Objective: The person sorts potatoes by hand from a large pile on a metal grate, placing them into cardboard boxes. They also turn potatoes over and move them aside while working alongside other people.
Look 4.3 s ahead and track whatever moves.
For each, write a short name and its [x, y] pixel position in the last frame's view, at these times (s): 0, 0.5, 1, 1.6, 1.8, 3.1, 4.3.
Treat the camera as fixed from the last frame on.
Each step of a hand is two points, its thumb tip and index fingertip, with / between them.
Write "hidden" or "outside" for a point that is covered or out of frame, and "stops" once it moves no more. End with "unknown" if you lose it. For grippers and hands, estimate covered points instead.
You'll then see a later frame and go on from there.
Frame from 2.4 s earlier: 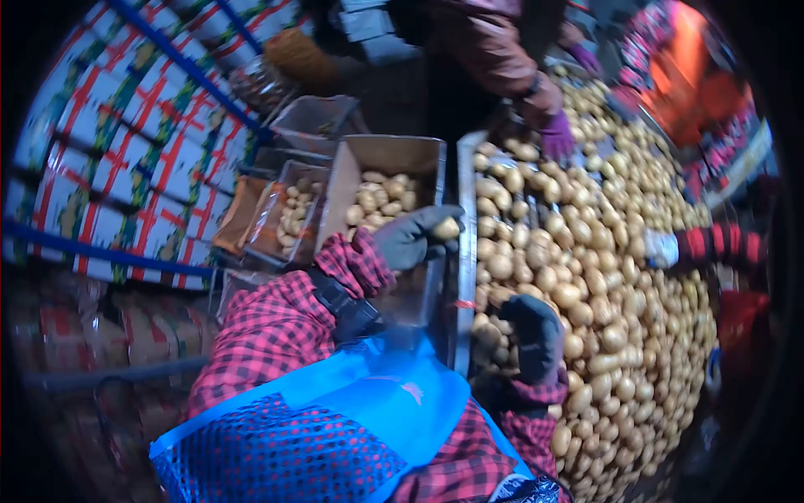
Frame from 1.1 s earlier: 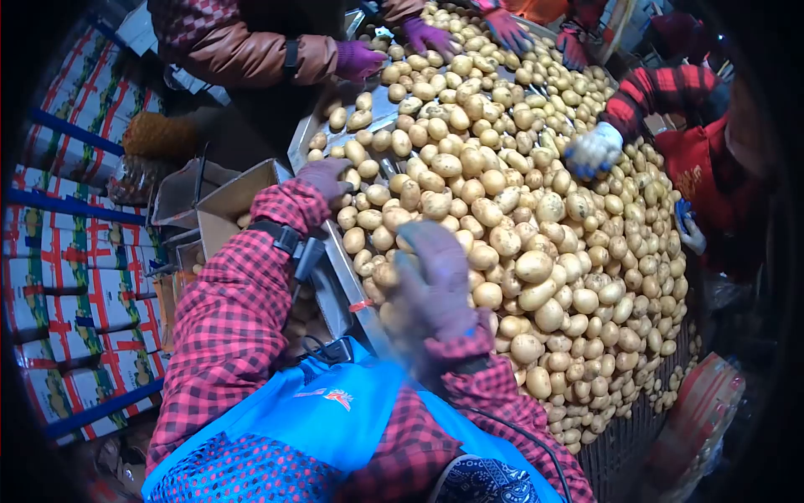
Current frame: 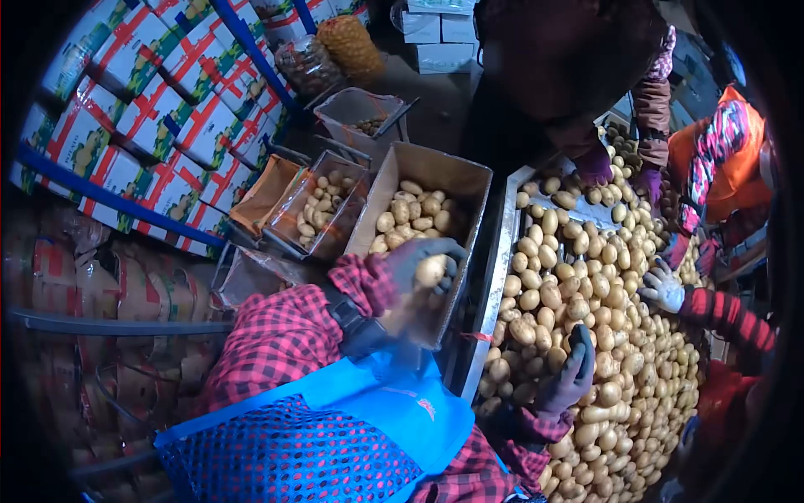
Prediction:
pale tapered potato: [431, 270] [359, 166] hidden hidden hidden hidden hidden
left hand: [451, 250]/[464, 257] [372, 139]/[378, 135] [594, 278]/[607, 258] [648, 337]/[659, 316] [666, 336]/[670, 324] [639, 297]/[645, 281] [493, 322]/[512, 286]
right hand: [581, 348]/[583, 328] [565, 353]/[567, 331] [581, 347]/[583, 333] [570, 348]/[573, 334] [574, 351]/[572, 336] [584, 352]/[590, 339] [581, 359]/[586, 342]

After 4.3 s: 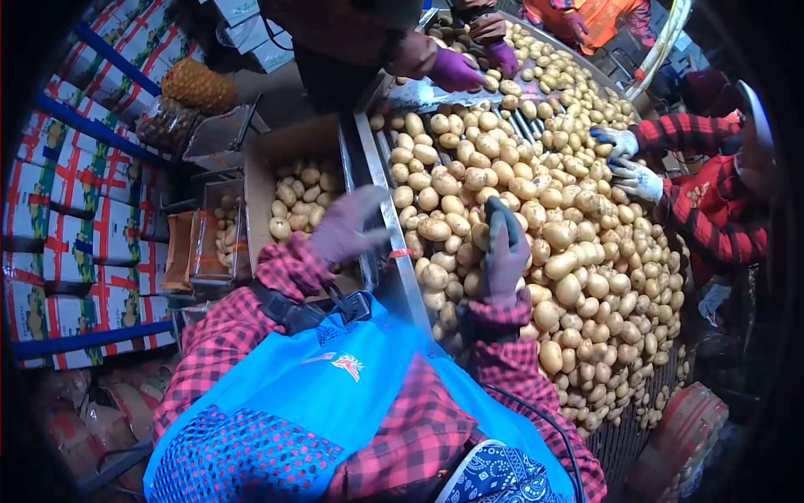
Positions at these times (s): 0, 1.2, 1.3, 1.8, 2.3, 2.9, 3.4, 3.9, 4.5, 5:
small round potato: hidden hidden hidden [491, 255] [490, 261] [485, 260] [319, 188] [216, 150] hidden hidden
left hand: [389, 234]/[388, 193] [407, 120]/[408, 106] [409, 117]/[409, 104] [450, 205]/[450, 158] [411, 157]/[414, 152] [448, 205]/[450, 187] [411, 238]/[435, 227] [206, 139]/[215, 136] [453, 176]/[456, 145] [505, 151]/[484, 132]
right hand: [496, 219]/[493, 202] [475, 238]/[481, 218] [476, 236]/[482, 217] [484, 254]/[489, 214] [504, 235]/[486, 227] [498, 236]/[479, 228] [384, 242]/[411, 203] [425, 255]/[415, 235] [511, 268]/[525, 247] [518, 265]/[528, 246]

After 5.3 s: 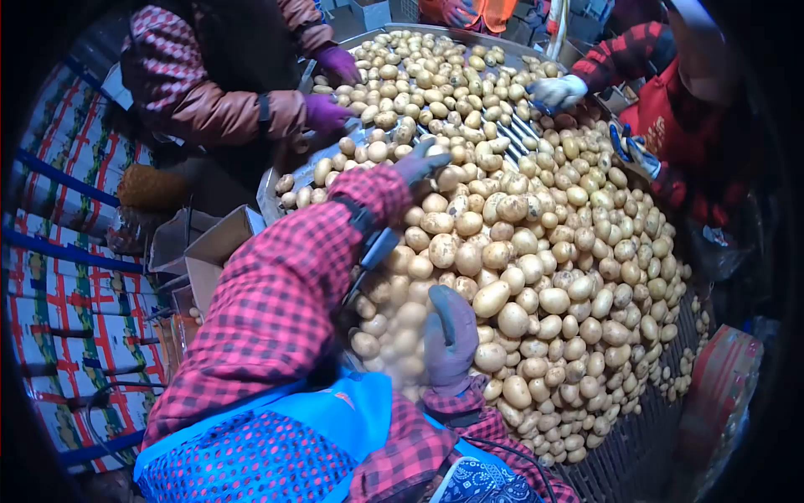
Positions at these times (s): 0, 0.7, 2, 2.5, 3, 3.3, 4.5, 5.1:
handful of small potatoes: hidden hidden hidden [463, 320] [460, 338] [453, 340] stops
left hand: [452, 157]/[437, 145] [343, 193]/[342, 184] [431, 168]/[447, 160] [453, 306]/[482, 284] [470, 163]/[465, 140] [475, 147]/[471, 155] [463, 178]/[469, 168] [460, 173]/[464, 165]
right hand: [429, 321]/[435, 297] [436, 322]/[435, 299] [434, 329]/[431, 308] [495, 290]/[458, 261] [476, 312]/[451, 277] [471, 295]/[435, 280] stops

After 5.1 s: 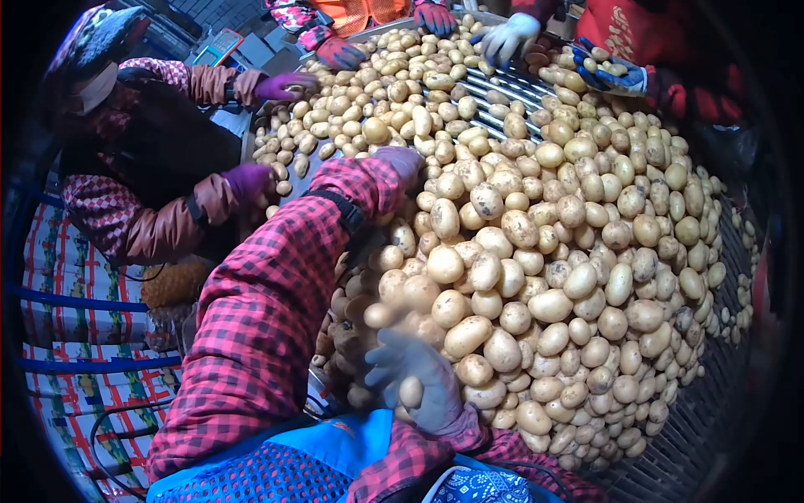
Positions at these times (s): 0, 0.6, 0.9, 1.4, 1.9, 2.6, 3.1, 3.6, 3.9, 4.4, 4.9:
handful of small potatoes: [411, 392] [415, 391] [416, 391] [407, 394] [398, 402] [392, 408] [394, 408] [392, 409] [397, 399] [393, 407] [392, 405]
left hand: [412, 184]/[415, 173] [399, 161]/[396, 148] [407, 378]/[416, 353] [411, 223]/[381, 183] [450, 329]/[472, 243] [407, 251]/[417, 225] [415, 223]/[421, 209] [378, 385]/[376, 319] [412, 307]/[439, 271] [451, 294]/[474, 280] [470, 309]/[472, 285]
right hand: [416, 353]/[385, 335] [425, 344]/[383, 330] [403, 354]/[385, 338] [413, 350]/[385, 339] [402, 377]/[376, 350] [380, 373]/[355, 364] [384, 371]/[356, 356] [373, 390]/[363, 356] [397, 358]/[366, 356] [388, 368]/[356, 387] [379, 370]/[354, 388]

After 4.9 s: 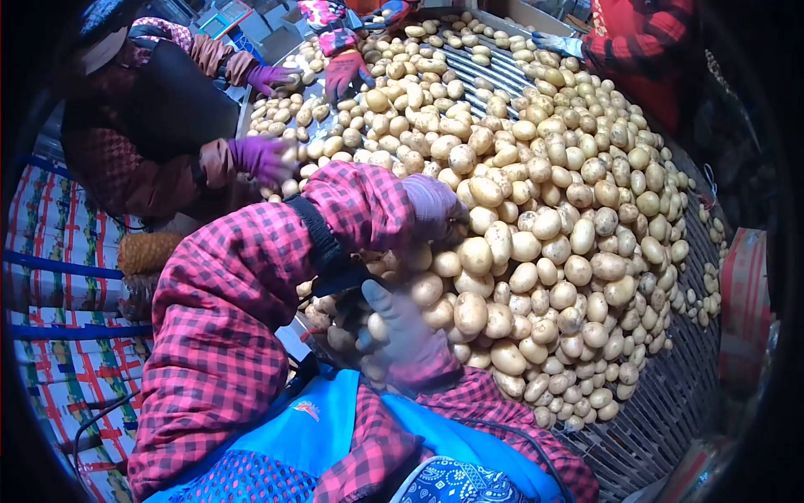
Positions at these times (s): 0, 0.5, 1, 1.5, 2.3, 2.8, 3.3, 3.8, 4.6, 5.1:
handful of small potatoes: [378, 327] [370, 330] [361, 331] [303, 354] [296, 342] [253, 337] hidden hidden hidden hidden
pair of small brownish potatoes: hidden [344, 225] [196, 352] hidden hidden hidden hidden hidden hidden hidden
left hand: [451, 243]/[452, 226] [347, 210]/[362, 211] [185, 352]/[198, 340] [226, 446]/[223, 440] [293, 306]/[319, 294] [244, 328]/[246, 315] [156, 309]/[163, 292] [338, 186]/[354, 185] [378, 190]/[395, 171] [347, 167]/[358, 131]
right hand: [369, 288]/[341, 311] [355, 307]/[340, 277] [366, 292]/[325, 291] [284, 326]/[266, 308] [272, 359]/[276, 307] [284, 344]/[283, 290] [305, 326]/[302, 296] [338, 283]/[329, 290] [354, 290]/[330, 281] [346, 293]/[330, 273]

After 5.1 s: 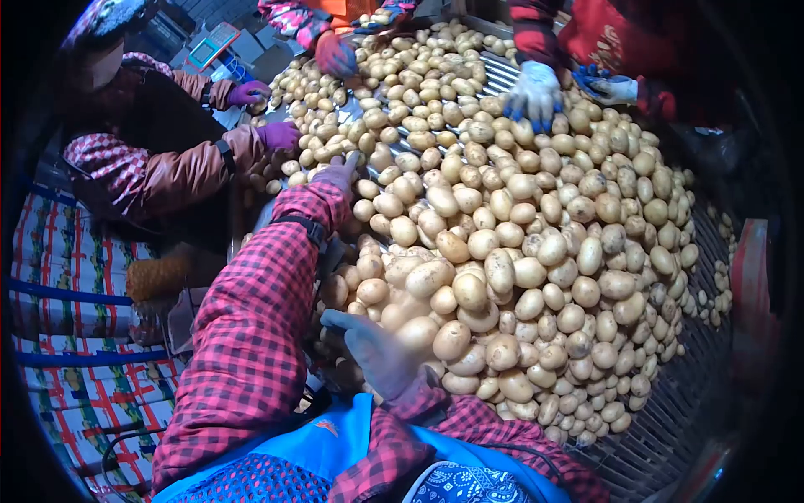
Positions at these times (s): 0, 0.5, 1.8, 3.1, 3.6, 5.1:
oval yellow potato: hidden [350, 350] [311, 349] [256, 361] hidden hidden
left hand: [345, 195]/[354, 156] [319, 326]/[318, 264] [314, 356]/[312, 313] [240, 349]/[255, 334] [315, 271]/[321, 248] [331, 221]/[326, 209]
right hand: [349, 335]/[332, 313] [339, 345]/[324, 335] [347, 334]/[317, 303] [351, 332]/[311, 334] [328, 364]/[305, 351] [335, 340]/[316, 327]

